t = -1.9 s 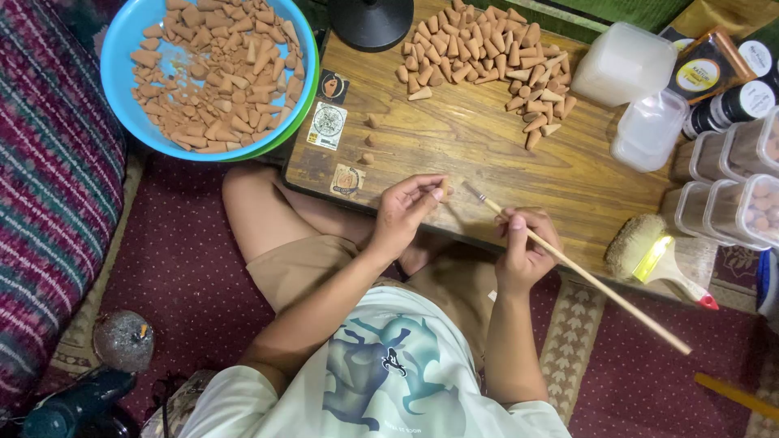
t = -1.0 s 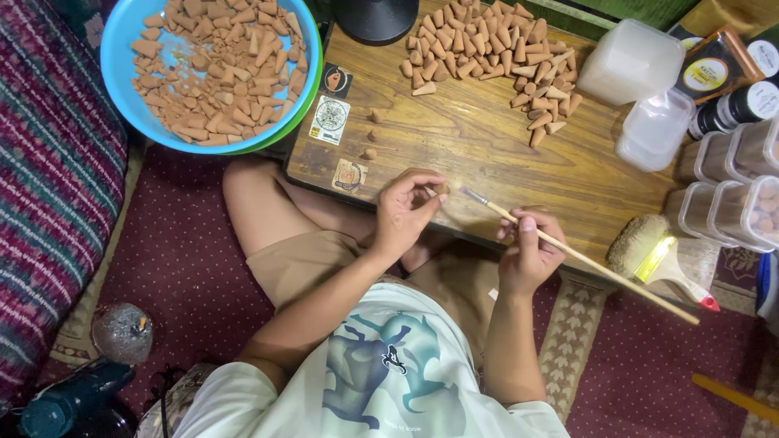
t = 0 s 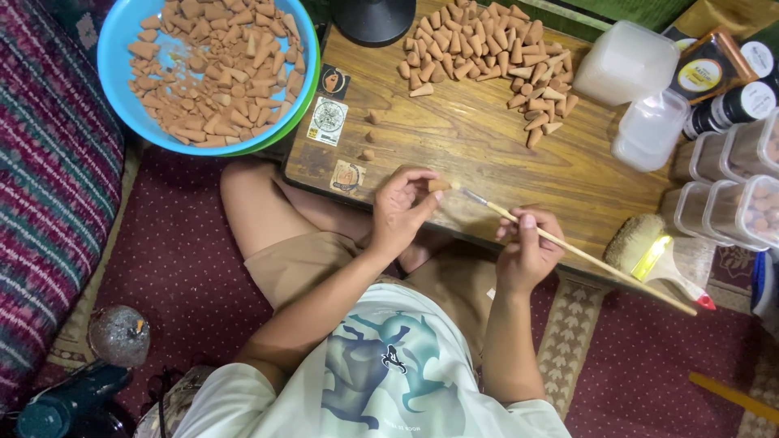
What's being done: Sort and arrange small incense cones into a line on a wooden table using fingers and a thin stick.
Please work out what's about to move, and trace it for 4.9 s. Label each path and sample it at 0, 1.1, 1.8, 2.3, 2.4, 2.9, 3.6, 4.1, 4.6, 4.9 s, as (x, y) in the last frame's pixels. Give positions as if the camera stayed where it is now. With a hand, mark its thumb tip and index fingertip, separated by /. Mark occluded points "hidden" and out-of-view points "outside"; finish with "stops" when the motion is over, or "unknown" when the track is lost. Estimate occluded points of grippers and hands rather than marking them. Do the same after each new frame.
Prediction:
thin long wooden paintbrush: (572, 249) (541, 232) (518, 208) (517, 205) (517, 206) (535, 216) (649, 215) (642, 210) (590, 213) (578, 207)
small brown incense cone: (439, 185) (407, 190) hidden hidden hidden hidden (364, 172) stops
small brown incense cone: hidden hidden hidden hidden hidden hidden hidden (520, 116) (472, 128) (469, 131)
left hand: (444, 193)/(439, 174) (410, 189)/(408, 177) (358, 181)/(353, 175) (360, 178)/(352, 168) (360, 178)/(352, 168) (386, 185)/(372, 168) (536, 127)/(555, 104) (513, 122)/(519, 110) (469, 138)/(472, 121) (464, 140)/(467, 123)
right hand: (529, 214)/(518, 210) (494, 205)/(483, 204) (469, 187)/(461, 187) (470, 184)/(462, 184) (471, 184)/(463, 184) (501, 189)/(492, 184) (620, 163)/(609, 156) (603, 168)/(589, 165) (542, 156)/(533, 156) (541, 168)/(535, 163)

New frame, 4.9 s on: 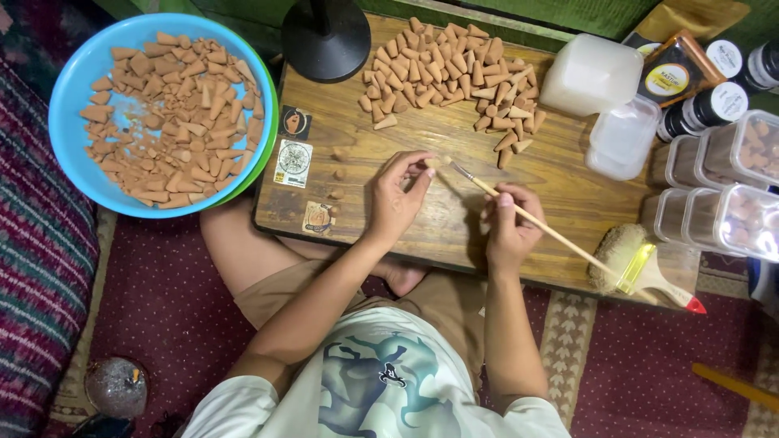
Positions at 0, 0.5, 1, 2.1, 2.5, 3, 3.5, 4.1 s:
right hand: (509, 193)/(503, 187) (491, 200)/(482, 195) (492, 203)/(483, 200) (495, 196)/(489, 192) (493, 195)/(486, 190) (500, 199)/(491, 193) (503, 196)/(492, 191) (507, 198)/(497, 194)

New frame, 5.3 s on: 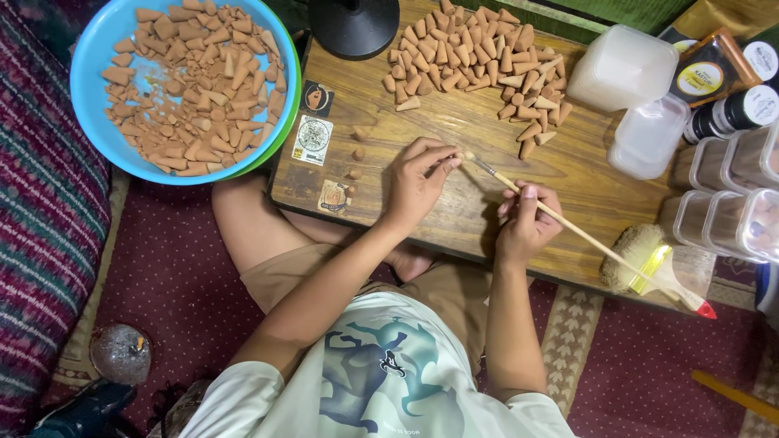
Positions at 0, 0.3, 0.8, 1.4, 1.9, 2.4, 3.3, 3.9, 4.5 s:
thin long wooden paintbrush: (572, 227) (568, 229) (562, 229) (568, 226) (565, 223) (571, 226) (567, 226) (564, 222) (542, 235)
small brown incense cone: (458, 156) (457, 155) (452, 150) (457, 157) (452, 155) (457, 156) (454, 155) (452, 158) (345, 207)
left hand: (455, 159)/(457, 151) (455, 160)/(458, 151) (448, 153)/(446, 147) (461, 165)/(456, 151) (460, 161)/(453, 151) (453, 160)/(452, 153) (452, 157)/(454, 151) (453, 166)/(454, 159) (345, 216)/(344, 209)
right hand: (532, 188)/(521, 185) (531, 193)/(520, 190) (519, 190)/(511, 187) (527, 189)/(516, 185) (527, 189)/(515, 185) (531, 191)/(520, 186) (533, 191)/(521, 186) (530, 189)/(518, 186) (495, 196)/(488, 193)

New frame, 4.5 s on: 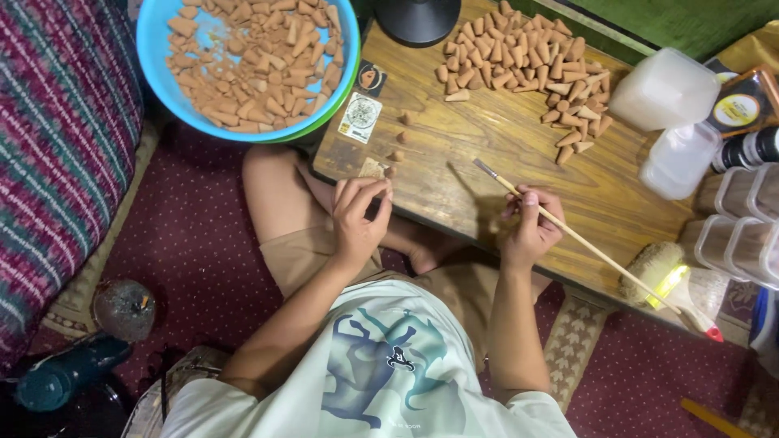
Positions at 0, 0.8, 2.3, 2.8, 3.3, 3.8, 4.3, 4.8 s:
thin long wooden paintbrush: (575, 236) (554, 231) (712, 212) (691, 221) (604, 228) (591, 244) (591, 244) (585, 242)
small brown incense cone: hidden hidden hidden (562, 123) (501, 148) (499, 153) (499, 150) (492, 150)
left hand: (388, 192)/(392, 184) (391, 191)/(382, 184) (563, 125)/(579, 110) (554, 132)/(567, 120) (496, 157)/(500, 142) (492, 160)/(497, 149) (489, 154)/(492, 141) (493, 158)/(499, 142)
right hand: (532, 194)/(524, 190) (513, 193)/(503, 191) (665, 154)/(651, 155) (654, 169)/(640, 167) (573, 190)/(560, 186) (559, 195)/(548, 192) (559, 196)/(548, 192) (552, 197)/(542, 193)

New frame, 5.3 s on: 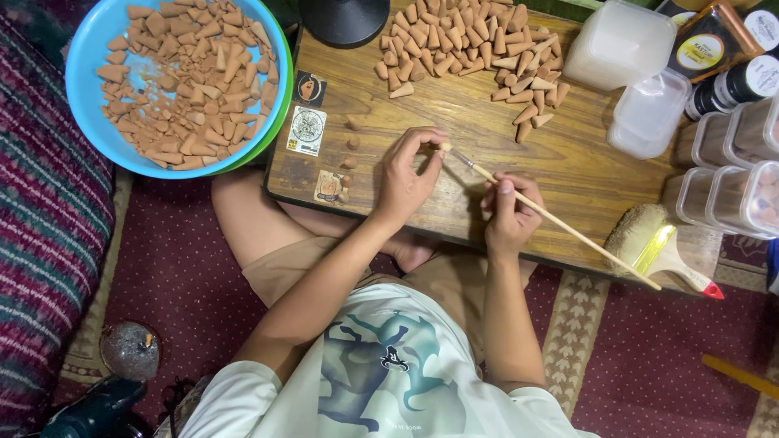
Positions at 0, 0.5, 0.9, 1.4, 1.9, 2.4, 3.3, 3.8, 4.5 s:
left hand: (441, 151)/(441, 144) (437, 149)/(443, 144) (439, 153)/(434, 143) (441, 153)/(442, 141) (440, 150)/(441, 127) (447, 152)/(448, 133) (441, 156)/(447, 139) (438, 154)/(445, 139) (434, 155)/(439, 143)

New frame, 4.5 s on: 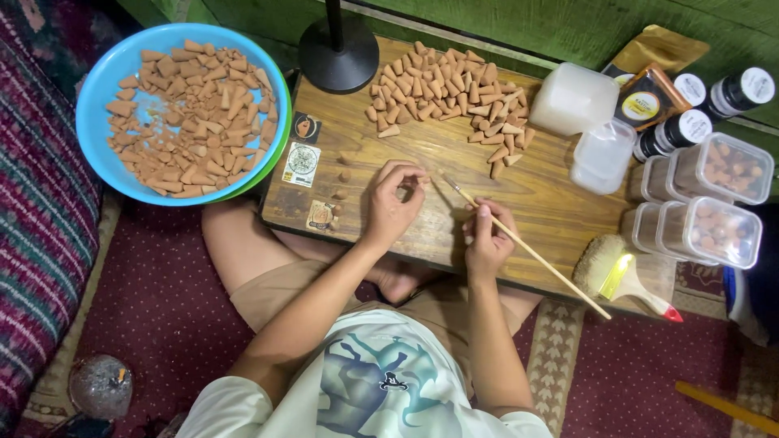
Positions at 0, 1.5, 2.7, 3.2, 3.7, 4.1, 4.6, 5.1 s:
thin long wooden paintbrush: (525, 246) (521, 247) (494, 207) (486, 200) (488, 202) (490, 202) (496, 207) (562, 238)
small brown incense cone: (333, 225) (333, 225) (321, 247) hidden hidden hidden hidden hidden
small brown incense cone: (422, 180) (423, 179) (337, 127) (342, 137) (348, 142) stops
left hand: (419, 186)/(423, 175) (425, 184)/(427, 173) (335, 133)/(330, 119) (340, 142)/(344, 131) (342, 144)/(349, 134) (342, 150)/(349, 135) (316, 151)/(326, 128) (444, 170)/(454, 150)
right hand: (488, 207)/(480, 202) (487, 211)/(479, 206) (443, 171)/(436, 168) (435, 166)/(429, 166) (438, 167)/(432, 167) (438, 168)/(432, 167) (449, 170)/(443, 170) (517, 193)/(511, 190)

